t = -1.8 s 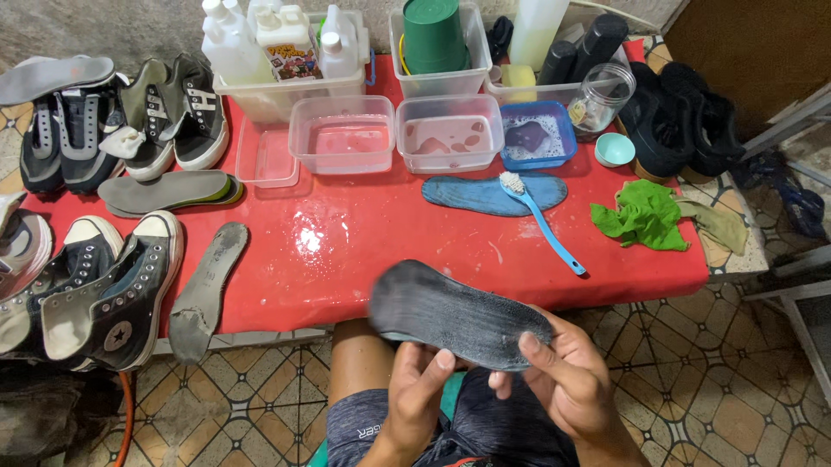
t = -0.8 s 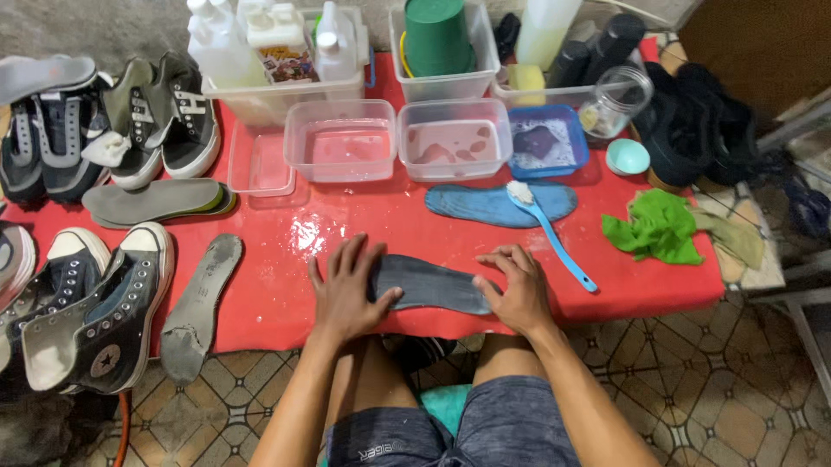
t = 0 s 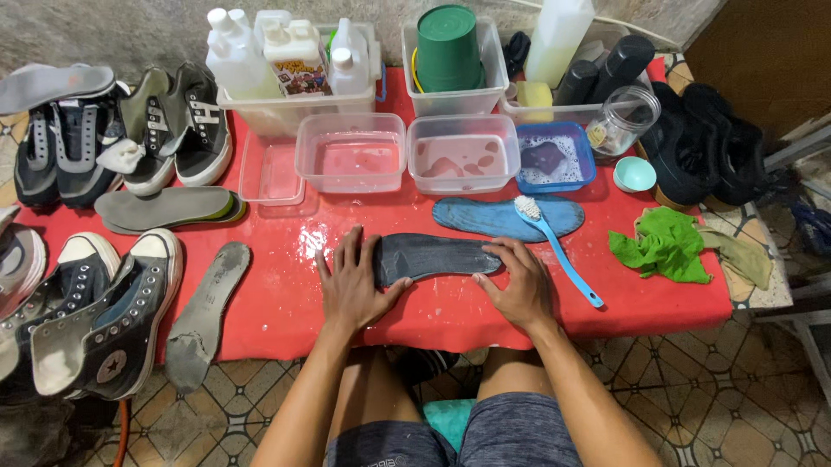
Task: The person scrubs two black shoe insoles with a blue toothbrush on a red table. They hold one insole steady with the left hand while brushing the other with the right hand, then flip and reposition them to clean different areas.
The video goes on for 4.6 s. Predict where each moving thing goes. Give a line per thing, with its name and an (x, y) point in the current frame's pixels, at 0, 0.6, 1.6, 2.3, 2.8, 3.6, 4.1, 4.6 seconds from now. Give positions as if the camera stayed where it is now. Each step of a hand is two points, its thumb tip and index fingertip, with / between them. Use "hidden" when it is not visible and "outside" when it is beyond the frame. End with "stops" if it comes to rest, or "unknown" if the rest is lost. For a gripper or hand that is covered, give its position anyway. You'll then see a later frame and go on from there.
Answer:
right hand: (477, 279)/(484, 250) (480, 277)/(486, 250) (489, 272)/(489, 257) stops

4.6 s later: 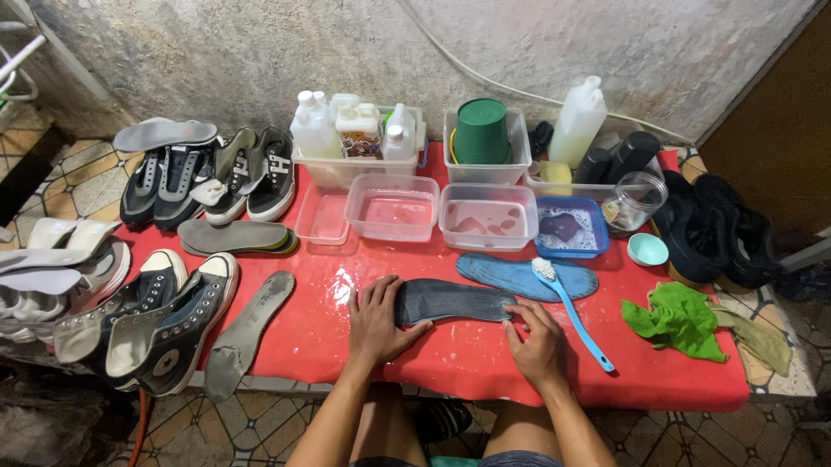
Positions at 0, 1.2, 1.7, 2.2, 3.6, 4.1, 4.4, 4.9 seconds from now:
black shoe insole: (453, 301) (451, 300) (451, 300) (453, 301) (471, 300) (453, 299) stops
left hand: (430, 326)/(404, 281) (429, 325)/(402, 281) (429, 325)/(402, 282) (429, 324)/(404, 282) (451, 314)/(438, 275) (415, 308)/(402, 282) (415, 318)/(400, 283) (412, 314)/(400, 284)

